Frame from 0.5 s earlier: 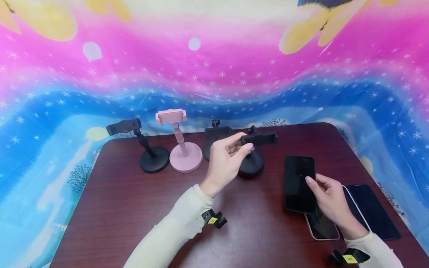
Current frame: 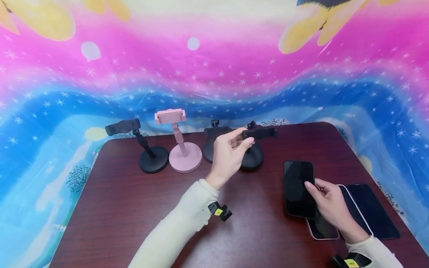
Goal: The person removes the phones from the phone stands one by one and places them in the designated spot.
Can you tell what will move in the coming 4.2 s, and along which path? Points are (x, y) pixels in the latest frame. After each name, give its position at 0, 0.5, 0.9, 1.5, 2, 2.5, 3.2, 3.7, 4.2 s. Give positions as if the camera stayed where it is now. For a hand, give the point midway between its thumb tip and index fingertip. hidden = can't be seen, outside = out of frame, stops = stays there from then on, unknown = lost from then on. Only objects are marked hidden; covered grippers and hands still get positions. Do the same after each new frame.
black smartphone: (299, 189) (299, 191) (297, 195) (296, 197) (293, 200) (292, 205) (291, 210) stops
left hand: (254, 133) (254, 129) (256, 128) (259, 125) (258, 127) (256, 130) (256, 132) (255, 133) (256, 137)
right hand: (307, 186) (307, 188) (305, 192) (307, 196) (298, 194) (298, 202) (300, 207) (304, 208) (302, 211)

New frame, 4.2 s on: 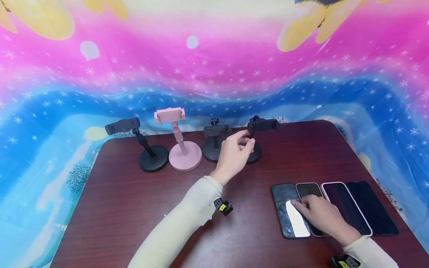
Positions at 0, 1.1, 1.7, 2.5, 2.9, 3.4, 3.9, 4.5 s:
left hand: (255, 135) (256, 166) (256, 180) (256, 182) (257, 186) (260, 191) (265, 198) (271, 208)

